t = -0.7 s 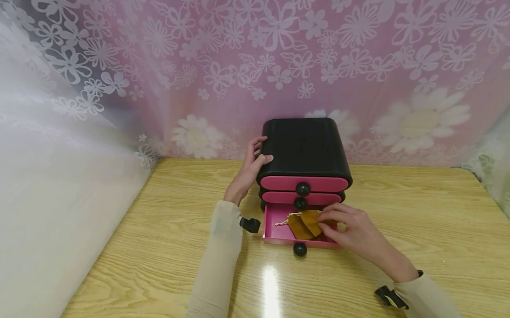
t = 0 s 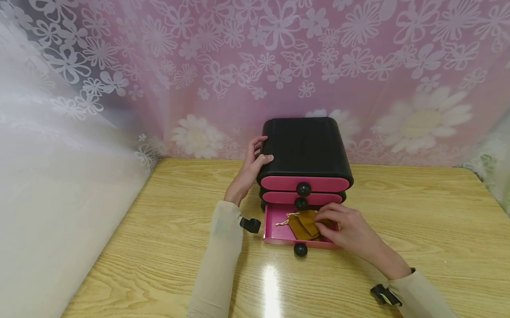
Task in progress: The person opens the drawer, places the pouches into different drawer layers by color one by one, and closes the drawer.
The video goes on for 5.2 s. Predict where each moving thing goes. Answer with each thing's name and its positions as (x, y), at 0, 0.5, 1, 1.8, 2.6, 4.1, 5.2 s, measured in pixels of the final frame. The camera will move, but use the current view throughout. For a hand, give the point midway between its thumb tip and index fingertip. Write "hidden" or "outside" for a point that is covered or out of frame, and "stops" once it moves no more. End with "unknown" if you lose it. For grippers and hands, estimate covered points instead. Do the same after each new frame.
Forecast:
pink drawer with black knob: (302, 229) (302, 229) (302, 229) (302, 229) (302, 229) (302, 227) (301, 218)
right hand: (322, 224) (321, 224) (321, 225) (322, 229) (318, 250) (307, 249) (308, 232)

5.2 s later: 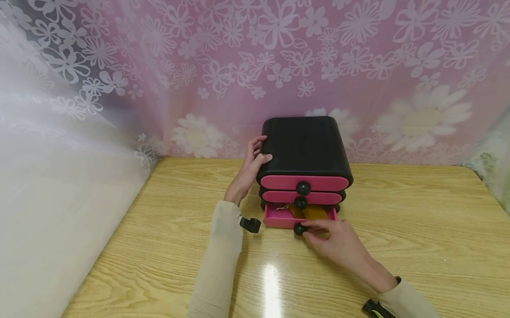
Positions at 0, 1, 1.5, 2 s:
right hand: (308, 232) (307, 219) stops

